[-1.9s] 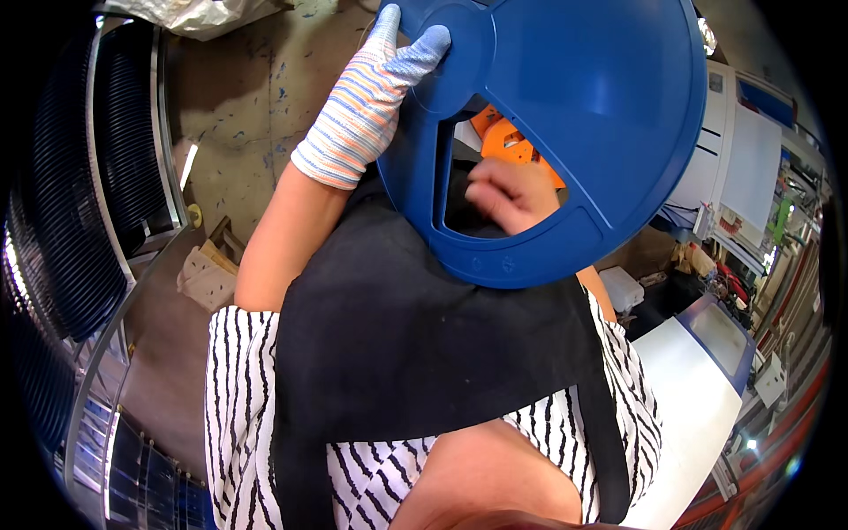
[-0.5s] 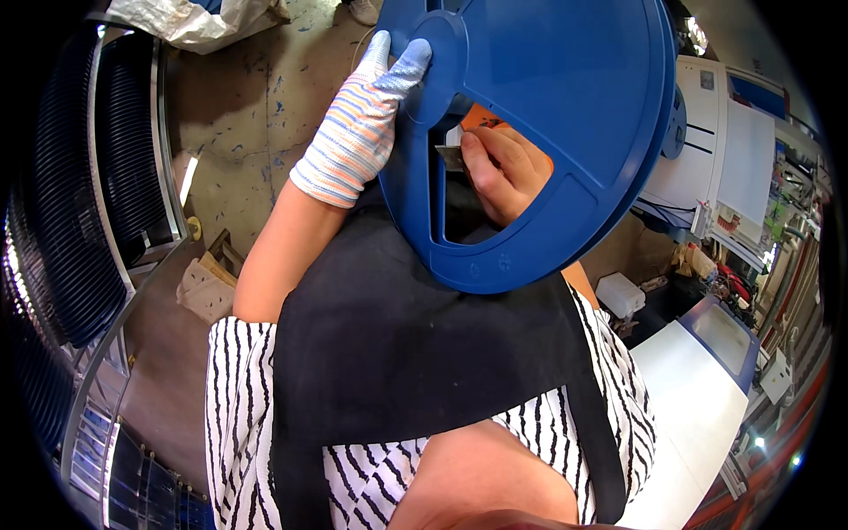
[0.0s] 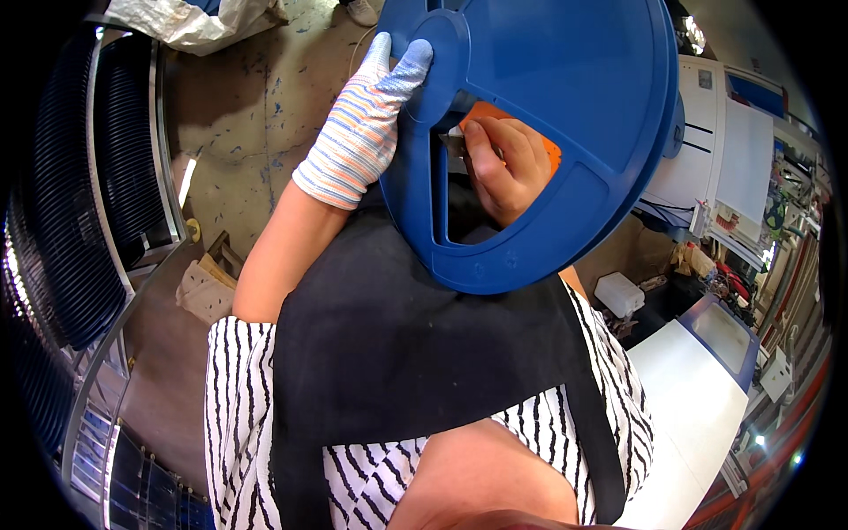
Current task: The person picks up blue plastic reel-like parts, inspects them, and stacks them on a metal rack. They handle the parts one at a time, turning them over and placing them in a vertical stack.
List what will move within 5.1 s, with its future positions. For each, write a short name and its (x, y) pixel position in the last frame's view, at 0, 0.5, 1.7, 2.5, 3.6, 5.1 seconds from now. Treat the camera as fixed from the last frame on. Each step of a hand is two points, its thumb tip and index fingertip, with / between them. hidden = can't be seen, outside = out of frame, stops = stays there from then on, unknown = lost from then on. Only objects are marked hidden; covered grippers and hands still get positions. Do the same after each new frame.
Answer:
blue plastic reel: (444, 69) (435, 65) (444, 70) (452, 73) (443, 73) (435, 36)
small metal trimming blade: (457, 146) (469, 128) (465, 137) (460, 231) (464, 241) (535, 107)
left hand: (416, 57)/(395, 42) (411, 44)/(386, 42) (432, 53)/(394, 44) (451, 39)/(445, 21) (424, 40)/(411, 24) (378, 67)/outside
right hand: (471, 140)/(461, 123) (468, 136)/(470, 133) (471, 134)/(474, 147) (463, 233)/(483, 232) (468, 235)/(474, 228) (541, 96)/(532, 111)

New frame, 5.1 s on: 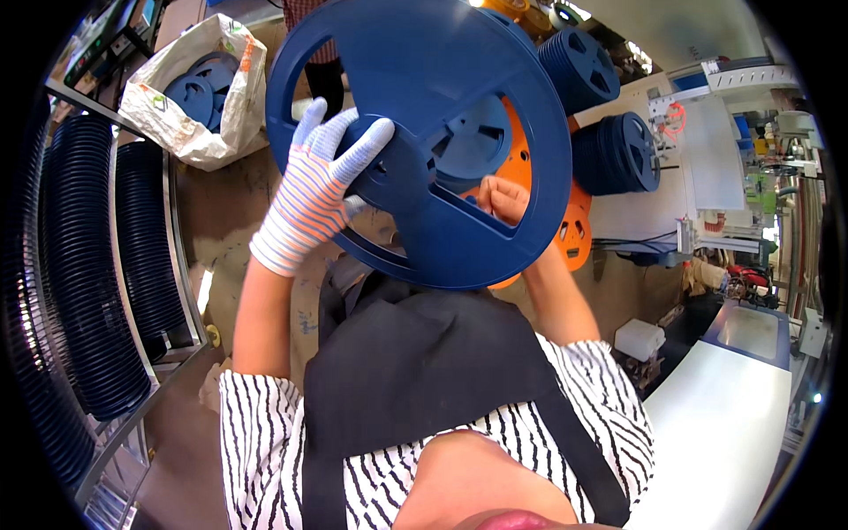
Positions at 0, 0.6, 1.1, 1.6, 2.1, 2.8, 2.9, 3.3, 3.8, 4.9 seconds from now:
blue plastic reel: (395, 162) (391, 195) (390, 198) (252, 177) (270, 188) (316, 198) (318, 200) (320, 200) (294, 210) (162, 99)
small metal trimming blade: (488, 199) (454, 238) (455, 234) (475, 200) (408, 165) (393, 198) (397, 199) (400, 201) (387, 198) (429, 202)
left hand: (361, 192)/(393, 122) (358, 211)/(409, 162) (363, 215)/(412, 163) (254, 221)/(301, 151) (247, 235)/(325, 189) (284, 233)/(345, 215) (287, 232)/(347, 216) (292, 230)/(354, 216) (254, 234)/(318, 210) (150, 110)/(173, 103)
right hand: (489, 188)/(487, 203) (457, 241)/(475, 248) (462, 239)/(474, 247) (480, 182)/(475, 198) (432, 167)/(427, 160) (424, 189)/(423, 190) (431, 191)/(427, 191) (438, 194)/(428, 193) (406, 197)/(408, 192) (438, 206)/(437, 205)

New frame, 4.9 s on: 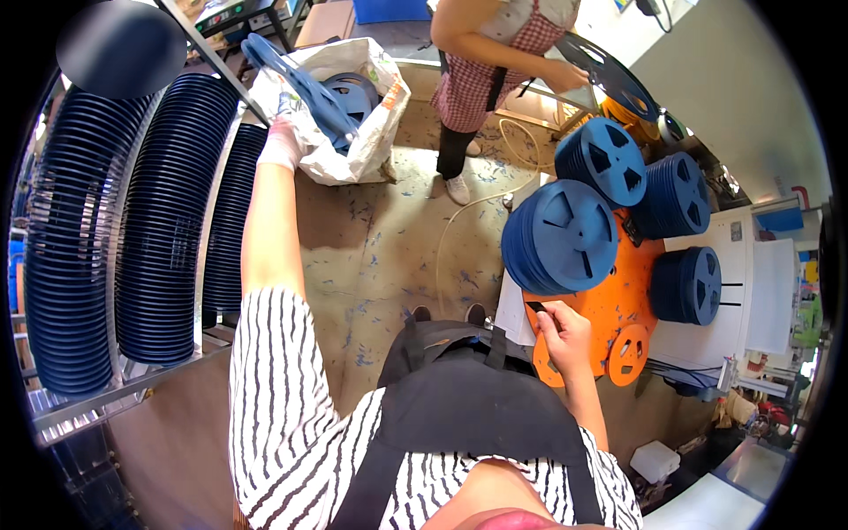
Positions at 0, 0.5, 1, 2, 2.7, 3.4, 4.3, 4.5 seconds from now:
blue plastic reel: (305, 93) (345, 105) stops
small metal trimming blade: (538, 307) (570, 323) (632, 305) (747, 258) (685, 275) (584, 296) (553, 360) (548, 365)
blue plastic reel: (686, 192) (686, 192) (686, 192) (677, 264) (579, 236) (586, 252) (591, 286) (580, 279)
left hand: (302, 105)/(325, 109) (400, 267)/(403, 262) (358, 287)/(366, 275) (567, 203)/(573, 185) (576, 258)/(578, 250) (576, 283)/(574, 255) (590, 321)/(584, 285) (576, 305)/(570, 282)
right hand: (544, 314)/(544, 313) (573, 331)/(574, 330) (647, 252)/(650, 251) (737, 258)/(733, 250) (703, 189)/(696, 183) (590, 302)/(596, 301) (558, 367)/(565, 365) (556, 367)/(561, 366)

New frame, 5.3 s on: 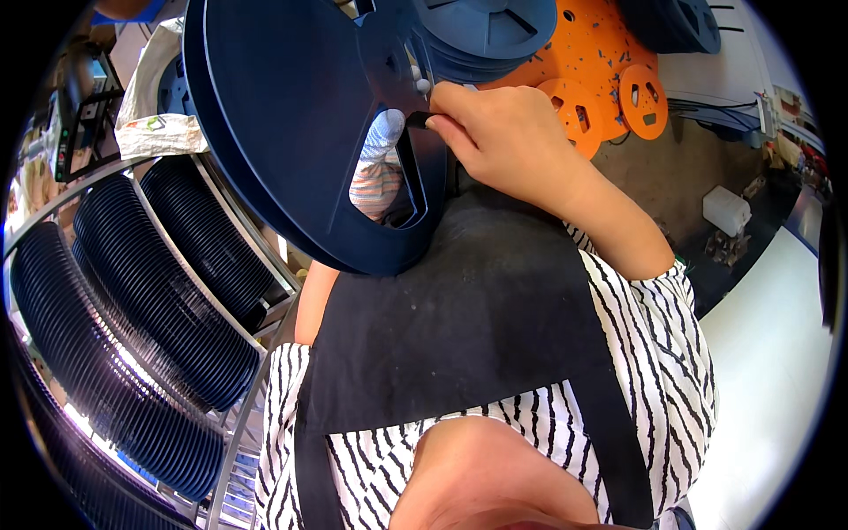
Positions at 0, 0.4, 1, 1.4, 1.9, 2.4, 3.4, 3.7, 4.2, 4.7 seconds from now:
small metal trimming blade: (419, 119) (426, 138) (432, 188) (428, 174) (433, 188) (425, 162) (408, 142) (414, 112) (425, 111) (427, 134)
blue plastic reel: (371, 66) (377, 67) (375, 70) (378, 68) (372, 69) (378, 69) (370, 50) (367, 49) (380, 54) (382, 50)
left hand: (380, 114)/(390, 83) (395, 110)/(399, 74) (369, 111)/(399, 75) (390, 106)/(405, 77) (380, 112)/(413, 70) (395, 110)/(407, 75) (369, 108)/(376, 65) (376, 109)/(376, 66) (378, 113)/(383, 81) (386, 106)/(394, 74)
right hand: (435, 123)/(448, 114) (438, 140)/(451, 134) (443, 193)/(457, 188) (442, 177)/(455, 169) (445, 189)/(458, 185) (447, 171)/(465, 172) (433, 144)/(448, 137) (455, 112)/(448, 109) (442, 116)/(453, 107) (443, 140)/(454, 133)

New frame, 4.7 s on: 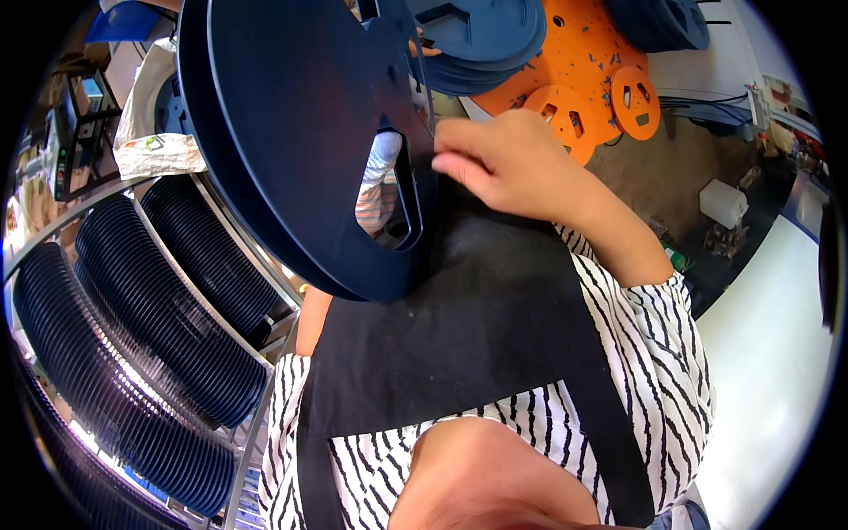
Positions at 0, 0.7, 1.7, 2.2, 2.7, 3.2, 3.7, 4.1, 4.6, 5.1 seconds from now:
small metal trimming blade: (425, 159) (420, 179) (420, 64) (432, 93) (440, 90) (405, 9) (320, 129) (356, 150) (362, 191) (486, 75)
blue plastic reel: (378, 76) (370, 79) (308, 71) (332, 95) (349, 89) (291, 88) (297, 108) (316, 117) (317, 119) (327, 74)
left hand: (384, 133)/(391, 98) (377, 135)/(382, 97) (265, 123)/(358, 83) (286, 141)/(378, 111) (287, 151)/(385, 115) (339, 156)/(338, 68) (309, 146)/(300, 64) (311, 137)/(300, 58) (316, 137)/(300, 55) (366, 123)/(318, 42)
right hand: (441, 164)/(451, 156) (436, 181)/(444, 171) (454, 65)/(454, 57) (478, 85)/(469, 86) (483, 87)/(475, 85) (423, 4)/(428, 35) (313, 123)/(359, 138) (350, 143)/(400, 156) (372, 175)/(412, 198) (474, 55)/(486, 86)

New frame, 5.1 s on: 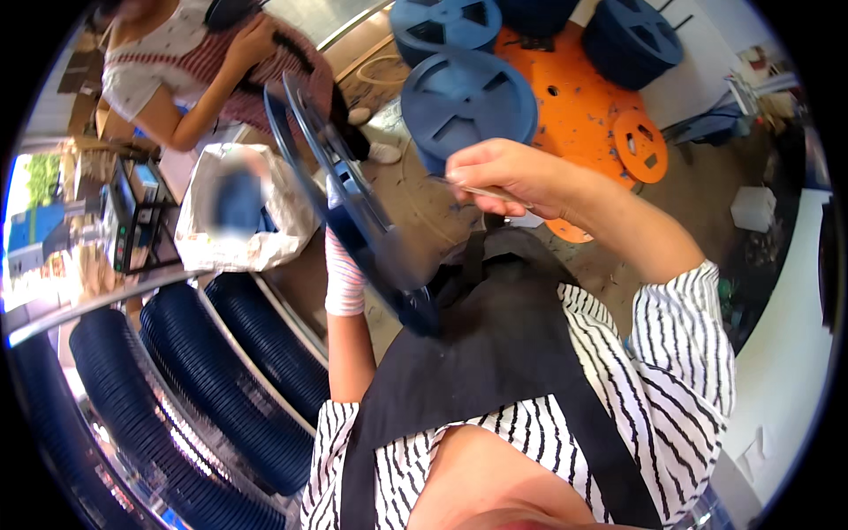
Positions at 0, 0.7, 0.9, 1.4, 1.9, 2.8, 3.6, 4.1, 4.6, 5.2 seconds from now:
small metal trimming blade: (464, 188) (590, 133) (570, 55) hidden hidden (380, 258) (419, 264) (466, 292) (443, 259) (461, 281)
blue plastic reel: (351, 205) (458, 113) (456, 112) (461, 108) (461, 108) (461, 108) (461, 108) (461, 108) hidden hidden
blue plastic reel: outside outside outside outside (553, 80) (349, 233) (382, 228) (401, 215) stops
left hand: (385, 241)/(341, 175) (451, 150)/(444, 102) (445, 147)/(446, 104) (456, 147)/(436, 104) (508, 47)/(513, 37) (351, 275)/(368, 218) (387, 274)/(403, 216) (405, 265)/(419, 209) (407, 266)/(423, 207) (408, 265)/(426, 205)
right hand: (450, 175)/(467, 196) (580, 134)/(586, 138) (569, 44)/(566, 50) (560, 12)/(554, 4) outside (391, 260)/(390, 249) (432, 265)/(432, 256) (478, 293)/(483, 284) (454, 257)/(457, 249) (472, 278)/(474, 272)

